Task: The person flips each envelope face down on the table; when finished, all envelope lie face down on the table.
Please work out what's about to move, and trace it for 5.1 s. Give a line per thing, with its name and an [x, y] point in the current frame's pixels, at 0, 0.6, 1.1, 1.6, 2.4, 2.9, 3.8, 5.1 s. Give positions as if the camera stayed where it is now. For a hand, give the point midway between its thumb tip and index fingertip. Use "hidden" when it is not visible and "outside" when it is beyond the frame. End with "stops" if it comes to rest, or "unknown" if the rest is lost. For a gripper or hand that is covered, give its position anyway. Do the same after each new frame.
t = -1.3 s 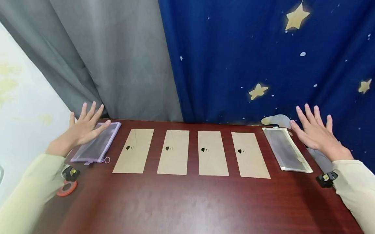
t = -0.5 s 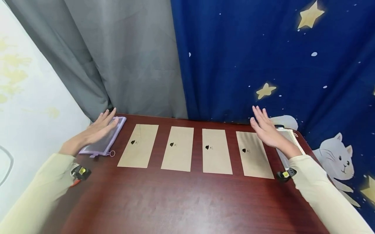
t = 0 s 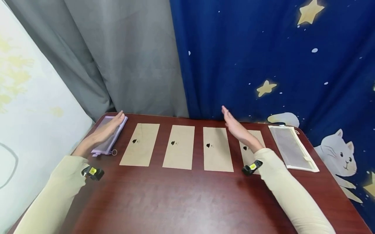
brown paper envelope: [141, 144] [141, 144] [141, 144] [141, 144] [141, 143] [144, 139] [146, 136] [145, 125]
left hand: [119, 114] [118, 117] [119, 121] [122, 126] [126, 128] [131, 131] [131, 126] [137, 134]
right hand: [221, 108] [183, 117] [167, 127] [163, 129] [155, 134] [154, 134] [144, 131] [136, 130]

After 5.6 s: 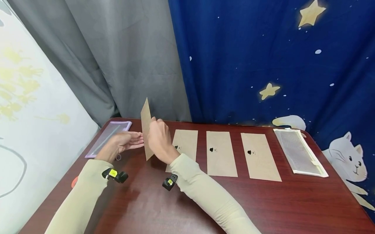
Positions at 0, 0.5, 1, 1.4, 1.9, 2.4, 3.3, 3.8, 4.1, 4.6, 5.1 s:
brown paper envelope: [147, 129] [150, 131] [148, 139] [147, 144] [147, 147] stops
brown paper envelope: [183, 151] [183, 151] [183, 151] [183, 151] [183, 151] [183, 151] [183, 151] [183, 151] [183, 150] [182, 147] [184, 143]
left hand: [138, 135] [136, 135] [132, 139] [132, 143] [132, 145] [134, 142] [166, 140] [171, 141] [169, 141] [165, 140] [168, 134]
right hand: [147, 124] [155, 126] [156, 136] [159, 143] [159, 143] [156, 143] [195, 140] stops

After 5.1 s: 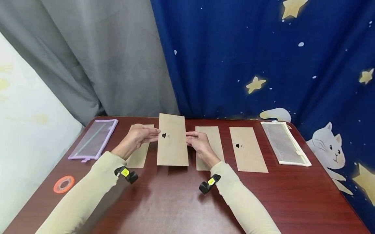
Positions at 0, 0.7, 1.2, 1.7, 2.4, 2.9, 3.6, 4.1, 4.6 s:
brown paper envelope: [172, 140] [171, 130] [168, 129] [167, 127] [171, 130] [170, 141] [170, 145] stops
left hand: [155, 131] [158, 124] [159, 122] [163, 133] [154, 133] [153, 139] [155, 143] [161, 138] [186, 139]
right hand: [182, 137] [158, 136] [165, 135] [165, 130] [176, 124] [179, 139] [184, 142] [185, 143] [222, 138]

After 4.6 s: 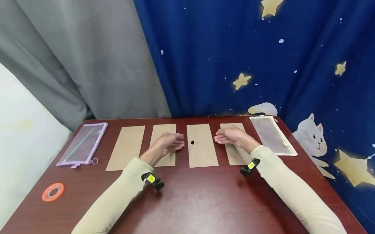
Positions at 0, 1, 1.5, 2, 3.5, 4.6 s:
brown paper envelope: [202, 145] [199, 141] [198, 137] [197, 132] [200, 132] [200, 141]
left hand: [178, 137] [183, 134] [181, 129] [184, 125] [185, 135] [184, 140]
right hand: [212, 134] [208, 138] [208, 135] [192, 134] [207, 127] [208, 141]

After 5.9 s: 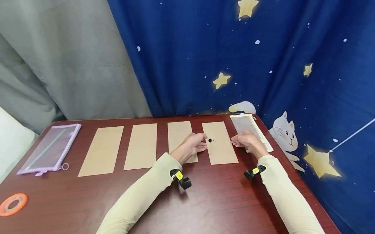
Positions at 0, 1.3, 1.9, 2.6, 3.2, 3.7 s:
brown paper envelope: [219, 142] [211, 134] [211, 130] [209, 129] [212, 129] hidden
left hand: [202, 137] [199, 128] [200, 124] [200, 131] [199, 134] unknown
right hand: [228, 141] [219, 131] [205, 137] [210, 132] [221, 127] unknown

